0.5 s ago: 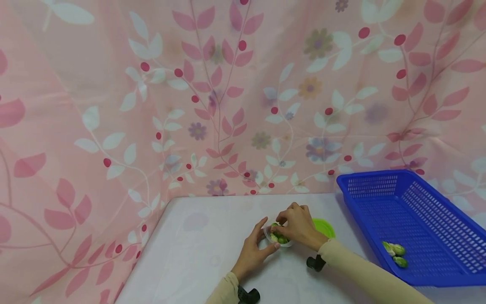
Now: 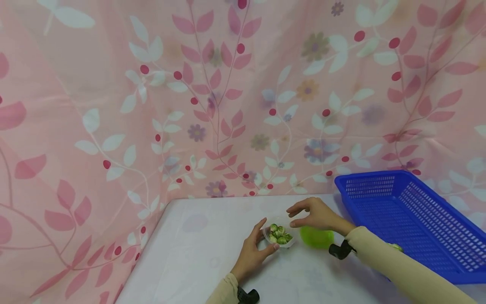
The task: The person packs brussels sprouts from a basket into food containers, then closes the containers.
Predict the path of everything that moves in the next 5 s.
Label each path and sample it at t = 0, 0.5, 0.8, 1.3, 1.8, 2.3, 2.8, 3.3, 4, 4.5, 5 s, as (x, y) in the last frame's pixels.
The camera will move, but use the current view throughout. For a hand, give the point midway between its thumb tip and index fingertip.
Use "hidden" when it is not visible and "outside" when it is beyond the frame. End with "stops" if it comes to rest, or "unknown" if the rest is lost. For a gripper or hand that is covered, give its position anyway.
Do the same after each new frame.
brussels sprout half: (397, 247) (397, 247) (397, 247) (397, 247) (397, 247) (393, 246) (391, 237) (388, 223) (375, 209) (360, 207) (344, 206)
right hand: (288, 220) (327, 208) (356, 208) (387, 236) (394, 246) (395, 248) (392, 236) (387, 225) (374, 209) (360, 207) (343, 207)

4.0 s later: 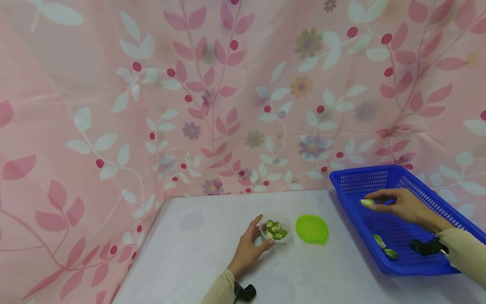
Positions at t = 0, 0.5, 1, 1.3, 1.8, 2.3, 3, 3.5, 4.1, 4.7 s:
brussels sprout half: (368, 203) (354, 202) (338, 201) (323, 205) (302, 210) (286, 220) (282, 229) stops
right hand: (367, 204) (354, 202) (338, 203) (323, 206) (300, 212) (285, 222) (279, 229) (280, 229) (279, 230) (288, 223)

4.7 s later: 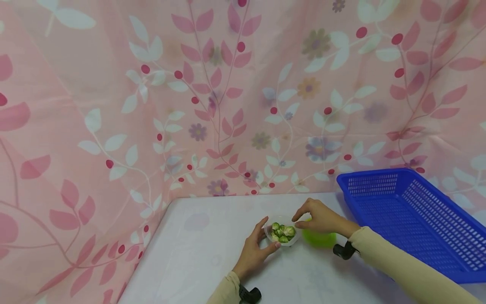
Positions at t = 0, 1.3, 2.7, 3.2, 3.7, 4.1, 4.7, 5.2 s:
brussels sprout half: (388, 245) (388, 245) (388, 246) (385, 243) (382, 240) (380, 231) (378, 222) (377, 215)
right hand: (294, 225) (379, 211) (389, 252) unknown

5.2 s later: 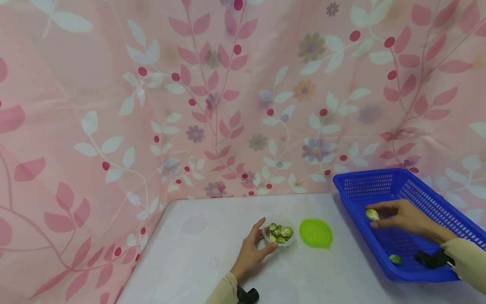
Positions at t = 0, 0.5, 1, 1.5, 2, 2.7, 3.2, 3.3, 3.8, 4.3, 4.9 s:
brussels sprout half: (372, 215) (365, 206) (355, 200) (335, 203) (309, 207) (279, 221) (271, 226) (270, 227) (269, 231) (269, 232) (274, 232)
right hand: (369, 218) (363, 209) (353, 203) (332, 206) (305, 211) (276, 224) (268, 229) (267, 230) (268, 234) (268, 235) (272, 233)

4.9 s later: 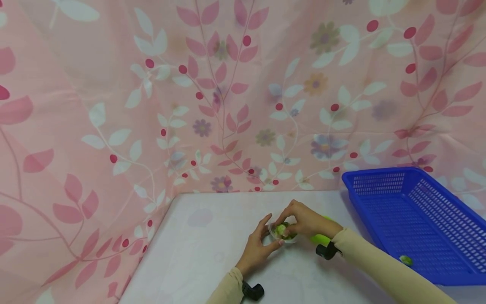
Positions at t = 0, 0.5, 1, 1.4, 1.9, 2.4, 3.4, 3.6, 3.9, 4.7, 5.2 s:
right hand: (278, 230) (280, 235) (278, 235) (278, 236) (276, 232) (277, 234) (319, 212) (335, 209) (354, 207) (393, 233) (405, 248)

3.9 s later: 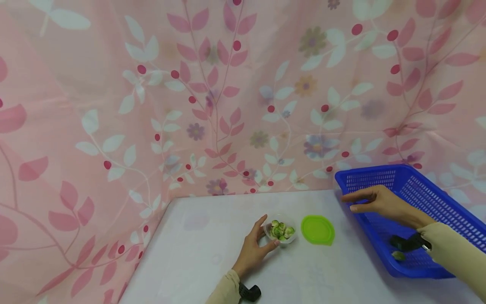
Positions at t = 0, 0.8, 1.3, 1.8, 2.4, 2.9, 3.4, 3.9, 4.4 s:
brussels sprout half: (398, 256) (398, 256) (398, 256) (396, 254) (397, 258) (399, 260) (396, 255) (394, 254) (380, 230)
right hand: (347, 205) (384, 229) (396, 244) (396, 253) (400, 260) (405, 264) (400, 258) (396, 257) (382, 232)

